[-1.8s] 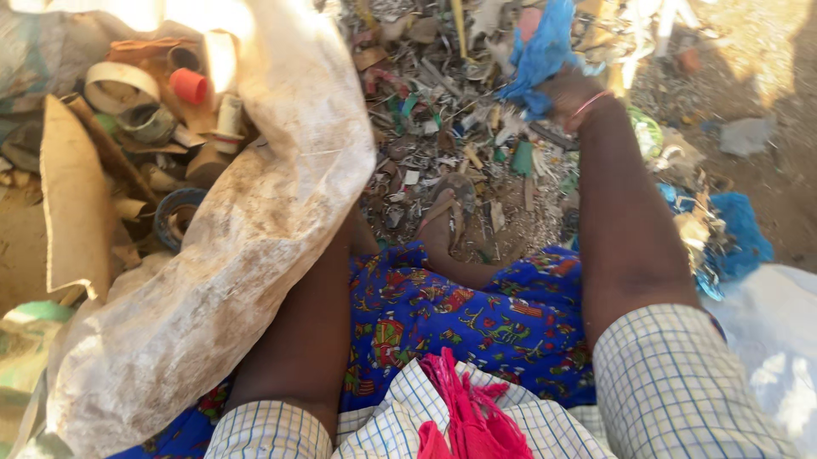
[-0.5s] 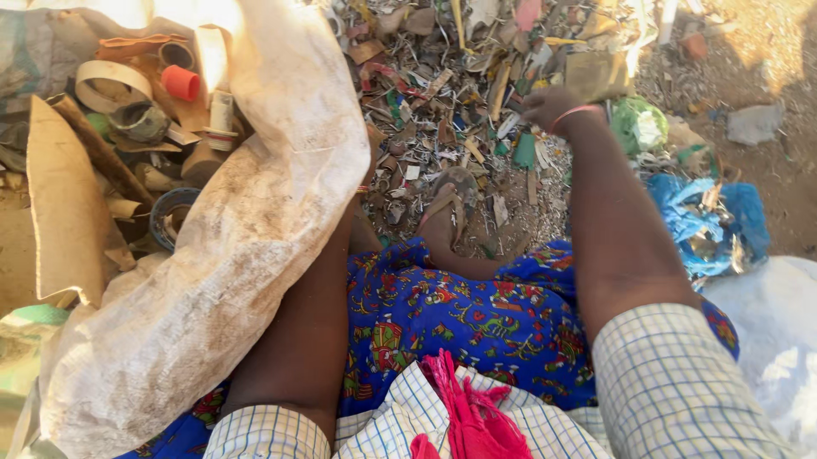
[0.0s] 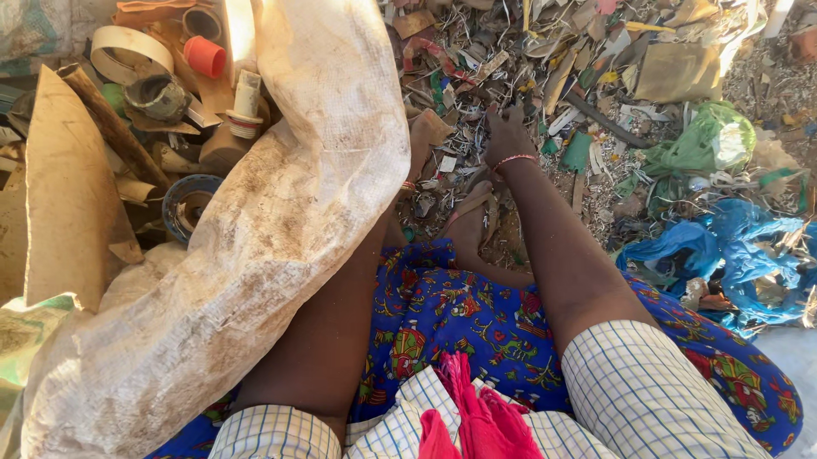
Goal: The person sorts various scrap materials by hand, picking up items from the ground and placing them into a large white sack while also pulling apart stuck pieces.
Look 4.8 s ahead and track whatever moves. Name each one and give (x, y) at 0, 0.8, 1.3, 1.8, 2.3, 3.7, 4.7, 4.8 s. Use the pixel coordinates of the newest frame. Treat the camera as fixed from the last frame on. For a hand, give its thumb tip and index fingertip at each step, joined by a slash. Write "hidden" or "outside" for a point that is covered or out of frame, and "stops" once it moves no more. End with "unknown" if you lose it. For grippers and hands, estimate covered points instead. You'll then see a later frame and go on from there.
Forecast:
small brown rounded scrap: hidden hidden hidden hidden hidden (410, 125) (407, 147) (406, 146)
left hand: (413, 129)/(402, 135) (408, 108)/(394, 120) (425, 115)/(397, 121) (384, 120)/(366, 111) (384, 120)/(377, 117) (389, 120)/(389, 124) (364, 123)/(392, 125) (380, 122)/(397, 127)
right hand: (496, 149)/(494, 111) (506, 110)/(503, 100) (428, 139)/(422, 132) (485, 122)/(481, 117) (420, 176)/(409, 159) (438, 178)/(432, 158) (427, 179)/(420, 163) (436, 188)/(432, 172)

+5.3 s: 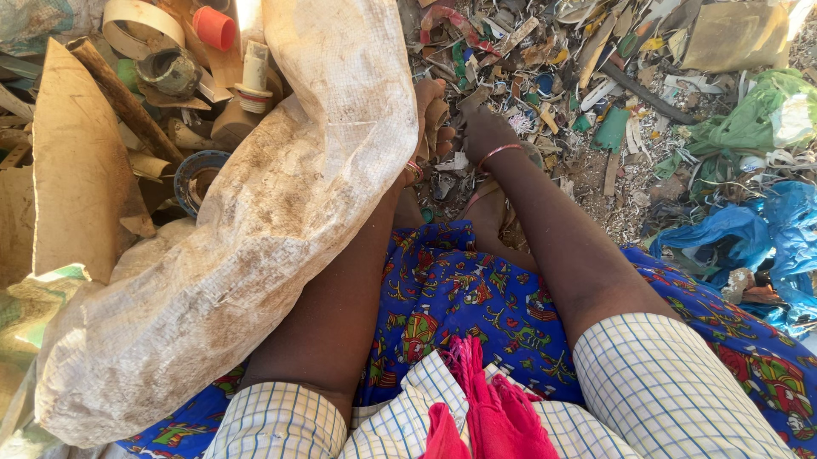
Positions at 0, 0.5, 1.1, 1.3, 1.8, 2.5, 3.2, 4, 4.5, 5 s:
round brown lid: hidden hidden hidden hidden hidden hidden hidden (475, 112) (495, 108) (451, 77)
reddish-brown striped strap: hidden hidden hidden hidden hidden hidden (478, 105) (518, 139) (529, 120) hidden
small brown rounded scrap: (435, 117) hidden hidden hidden hidden (447, 105) (444, 106) (446, 105) (458, 132) (448, 121)
left hand: (439, 89)/(431, 106) (396, 78)/(427, 82) (394, 85)/(428, 86) (387, 86)/(422, 86) (385, 87)/(422, 88) (368, 90)/(417, 91) (376, 84)/(427, 87) (390, 80)/(428, 84) (438, 81)/(462, 89) (413, 75)/(434, 83)
right hand: (470, 142)/(470, 113) (447, 65)/(450, 41) (485, 53)/(480, 30) (499, 118)/(487, 107) (457, 169)/(447, 158) (466, 161)/(469, 147) (482, 116)/(487, 95) (486, 116)/(483, 116) (510, 79)/(501, 79) (570, 133)/(559, 131)

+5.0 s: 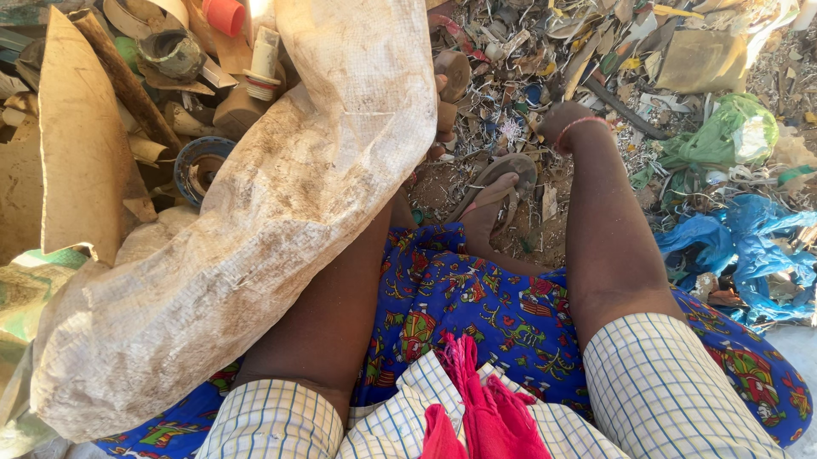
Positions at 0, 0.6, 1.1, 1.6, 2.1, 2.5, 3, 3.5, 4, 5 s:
round brown lid: (451, 74) (460, 68) (451, 71) (445, 69) (457, 71) (451, 75) (446, 73) (441, 56) stops
reddish-brown striped strap: hidden hidden hidden hidden hidden hidden (509, 130) hidden hidden (490, 142)
small brown rounded scrap: (446, 117) (453, 112) (446, 114) (441, 113) (452, 115) (448, 118) (443, 116) (443, 100) (437, 106) (438, 106)
left hand: (414, 68)/(433, 79) (415, 77)/(425, 91) (431, 62)/(438, 78) (403, 85)/(407, 102) (421, 85)/(420, 104) (429, 85)/(426, 105) (444, 75)/(440, 97) (431, 83)/(430, 102) (429, 80)/(429, 97) (416, 74)/(420, 87)
right hand: (558, 138)/(547, 136) (501, 124)/(501, 127) (508, 149)/(513, 146) (477, 126)/(468, 118) (445, 165)/(447, 159) (454, 138)/(471, 129) (496, 92)/(497, 70) (474, 150)/(471, 137) (431, 161)/(430, 125) (456, 100)/(454, 91)

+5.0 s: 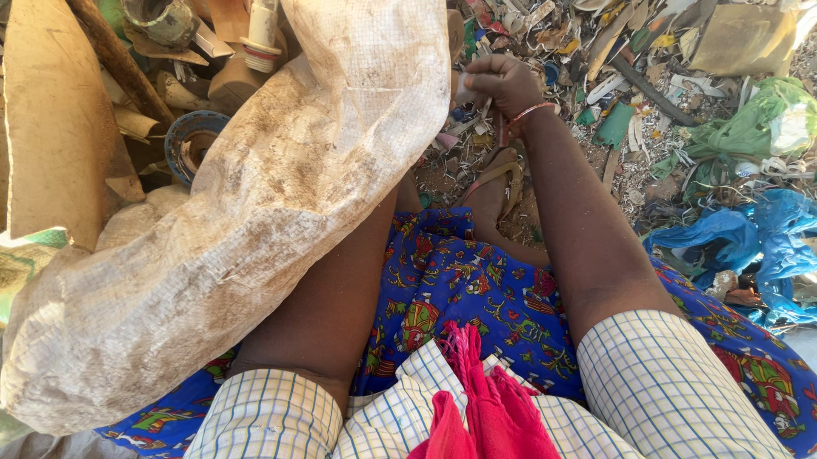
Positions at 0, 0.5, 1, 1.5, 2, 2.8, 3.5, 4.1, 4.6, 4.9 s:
round brown lid: (453, 34) (452, 35) (460, 32) (469, 30) (457, 39) hidden hidden outside stops
reddish-brown striped strap: (503, 128) (529, 124) hidden hidden hidden hidden (251, 71) (170, 54) stops
small translucent plastic scoop: (462, 89) (518, 67) hidden hidden hidden hidden hidden (253, 58) stops
small brown rounded scrap: (449, 84) (450, 84) (458, 83) (456, 86) (454, 90) hidden hidden (221, 105) stops
left hand: (430, 48)/(432, 63) (438, 42)/(438, 54) (432, 42)/(435, 54) (415, 54)/(418, 63) (410, 57)/(416, 62) (479, 69)/(474, 70) unknown
right hand: (469, 81)/(467, 70) (542, 69)/(508, 41) (497, 75)/(471, 61) (446, 130)/(455, 120) (419, 165)/(425, 159) (500, 112)/(503, 84) outside (653, 13)/(645, 2) (532, 93)/(553, 70) (458, 148)/(457, 136)

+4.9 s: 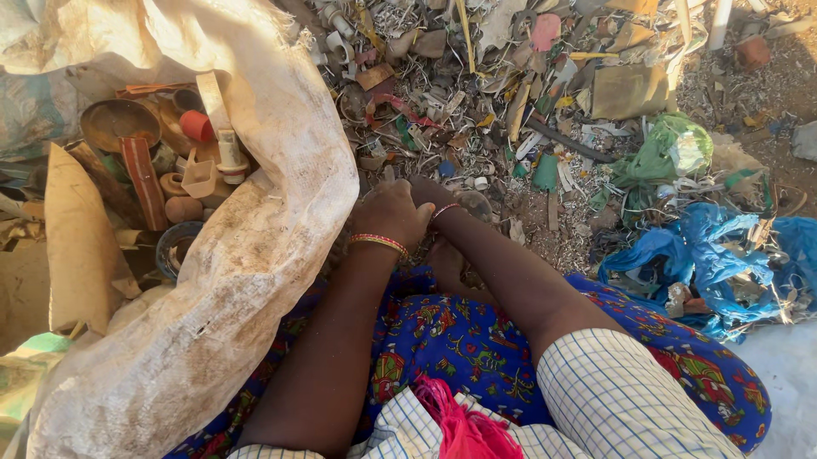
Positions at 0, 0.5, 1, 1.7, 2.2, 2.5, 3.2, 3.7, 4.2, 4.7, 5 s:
curved red plastic strip: (398, 106) (398, 106) (395, 147) (430, 155) (420, 171) (422, 169) (426, 164) outside outside (774, 183) (692, 197)
flat beige stick: hidden hidden hidden hidden hidden (439, 146) (612, 102) outside outside outside (485, 75)
left hand: (430, 208)/(400, 190) (442, 207)/(412, 183) (430, 205)/(401, 190) (403, 181)/(376, 148) (437, 179)/(420, 152) (402, 165)/(402, 157) (429, 172)/(421, 166) (427, 173)/(402, 134) (428, 190)/(405, 151) (418, 182)/(395, 147) (408, 160)/(398, 147)
right hand: (406, 206)/(404, 196) (444, 126)/(459, 92) (408, 177)/(409, 143) (456, 161)/(452, 144) (435, 170)/(427, 165) (451, 142)/(444, 136) (426, 169)/(427, 170) outside outside outside (495, 92)/(495, 59)

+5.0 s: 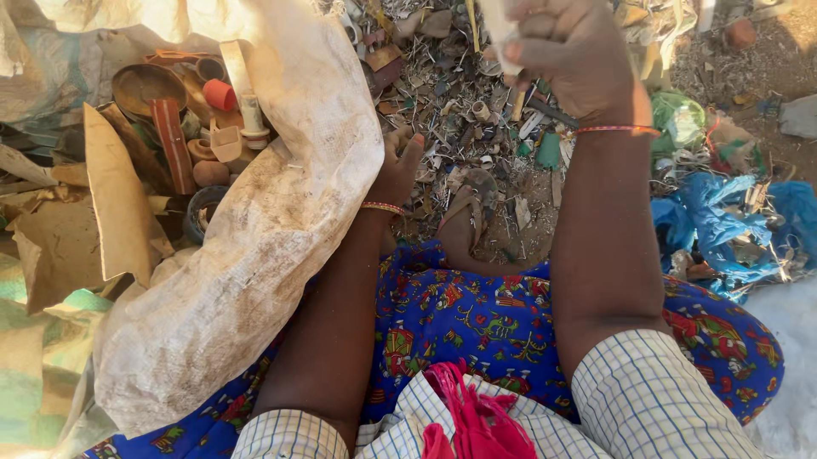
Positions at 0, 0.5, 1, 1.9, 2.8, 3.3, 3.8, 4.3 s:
flat green plastic piece: (549, 150) (549, 150) (549, 150) (549, 150) (547, 142) (517, 129) (446, 143) (385, 130)
flat beige stick: (500, 32) (394, 126) (408, 139) (403, 140) (402, 142) (408, 144) (401, 136) hidden
left hand: (421, 134)/(410, 123) (383, 135)/(395, 140) (400, 141)/(411, 147) (406, 135)/(409, 148) (404, 136)/(405, 148) (411, 138)/(408, 148) (406, 134)/(407, 135) (398, 129)/(397, 133)
right hand: (511, 48)/(509, 16) (456, 133)/(455, 132) (458, 142)/(458, 141) (453, 76)/(447, 72) (529, 170)/(554, 141) (538, 123)/(546, 124) (461, 128)/(437, 110) (414, 187)/(415, 173)

